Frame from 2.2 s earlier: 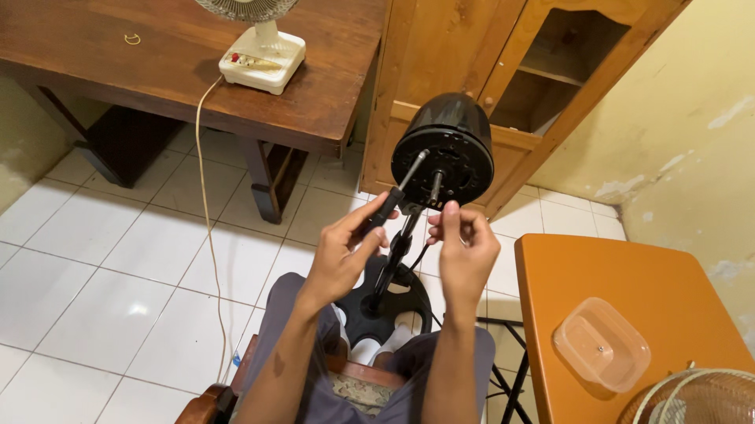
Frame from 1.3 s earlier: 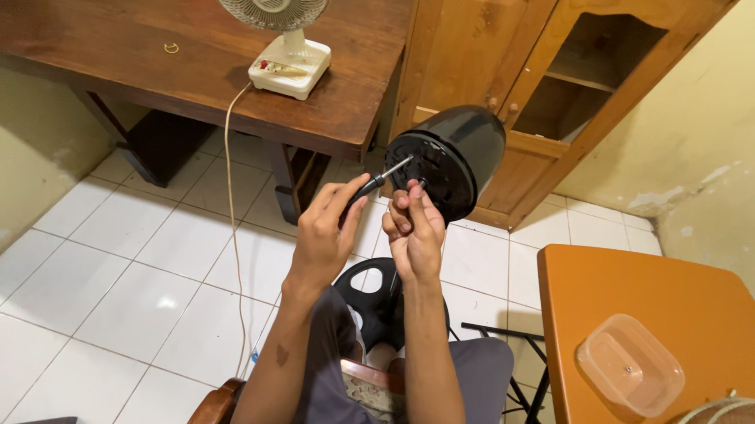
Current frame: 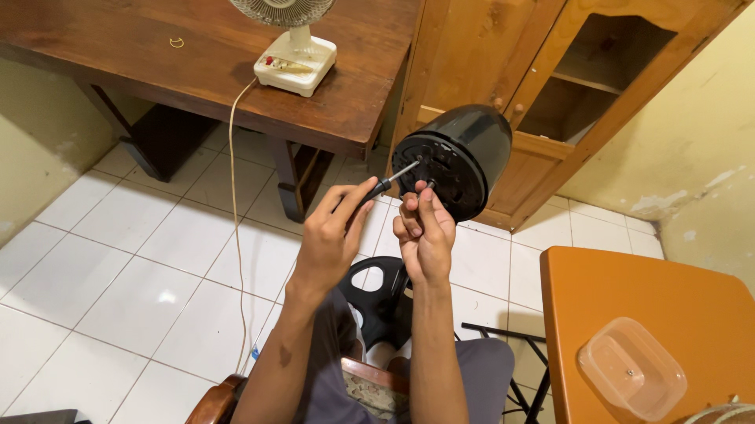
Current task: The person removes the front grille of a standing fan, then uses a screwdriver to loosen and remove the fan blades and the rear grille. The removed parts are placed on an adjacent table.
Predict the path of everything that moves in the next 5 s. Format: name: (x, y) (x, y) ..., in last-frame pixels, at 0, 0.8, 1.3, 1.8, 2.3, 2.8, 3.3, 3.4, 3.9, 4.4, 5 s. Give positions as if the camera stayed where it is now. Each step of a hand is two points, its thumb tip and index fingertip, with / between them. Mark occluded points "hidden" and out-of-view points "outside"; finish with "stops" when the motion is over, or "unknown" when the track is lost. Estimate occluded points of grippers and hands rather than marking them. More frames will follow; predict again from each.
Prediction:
black-handled screwdriver: (380, 187) (382, 187) (391, 184) (391, 183) (395, 179) (406, 178) (403, 176) (399, 176) (402, 184) (400, 188) (390, 193)
black standing fan with bare motor head: (452, 161) (453, 162) (456, 163) (456, 161) (461, 161) (466, 163) (467, 163) (466, 163) (464, 163) (461, 165) (458, 164)
left hand: (370, 205)/(372, 177) (366, 216)/(378, 182) (390, 199)/(386, 174) (396, 191)/(375, 203) (391, 197)/(382, 178) (403, 191)/(388, 172) (403, 182)/(383, 196) (402, 179)/(382, 190) (403, 201)/(386, 199) (404, 195)/(390, 185) (394, 202)/(380, 190)

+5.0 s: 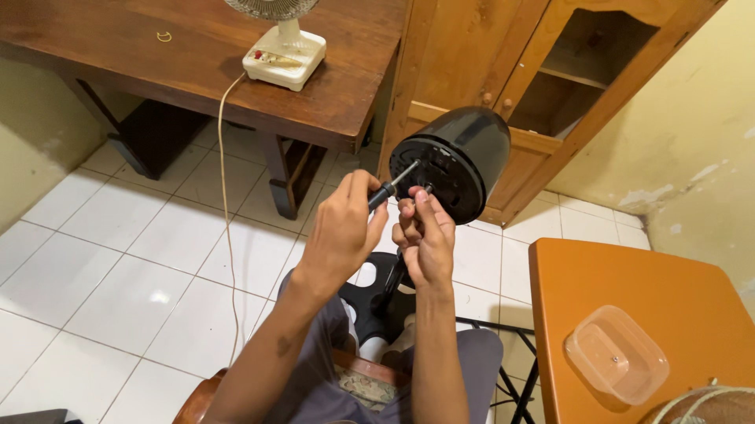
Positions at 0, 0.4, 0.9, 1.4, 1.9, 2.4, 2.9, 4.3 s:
left hand: (389, 201)/(375, 189) (396, 199)/(376, 206) (392, 200)/(375, 198) (386, 208)/(382, 186) (389, 202)/(374, 188) (397, 198)/(373, 193) (388, 206)/(374, 189) (395, 201)/(378, 195)

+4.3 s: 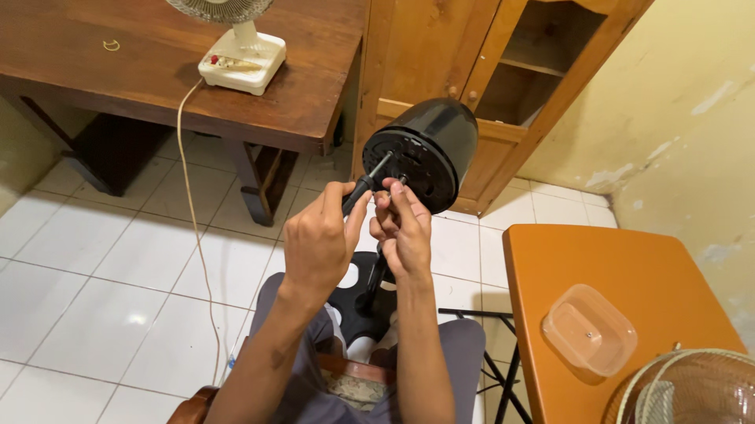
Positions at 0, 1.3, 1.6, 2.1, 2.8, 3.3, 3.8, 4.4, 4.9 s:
black-handled screwdriver: (362, 186) (363, 186) (366, 181) (364, 182) (364, 173) (378, 173) stops
left hand: (368, 198)/(351, 193) (371, 187)/(350, 185) (374, 187)/(356, 183) (371, 189)/(353, 186) (372, 179)/(357, 170) (381, 185)/(373, 170) (387, 184)/(372, 168) (385, 184)/(362, 173) (386, 182)/(358, 182)
right hand: (400, 186)/(386, 185) (403, 183)/(391, 181) (404, 184)/(392, 182) (403, 183)/(389, 181) (399, 180)/(408, 183) (400, 152)/(406, 144) stops

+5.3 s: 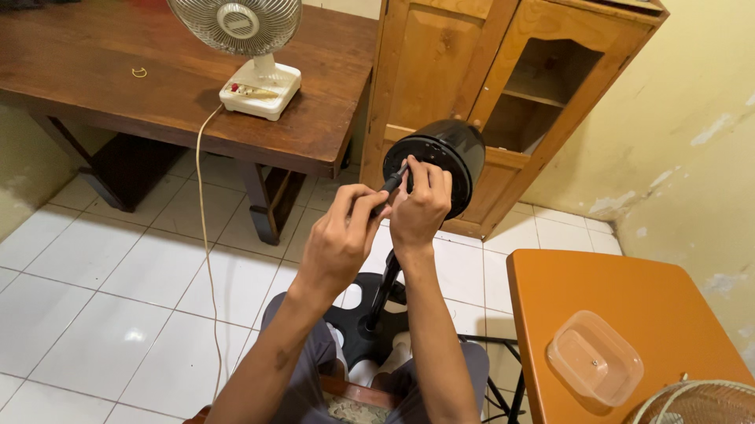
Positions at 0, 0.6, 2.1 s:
left hand: (387, 211)/(377, 194) (387, 216)/(380, 193) (370, 214)/(385, 196)

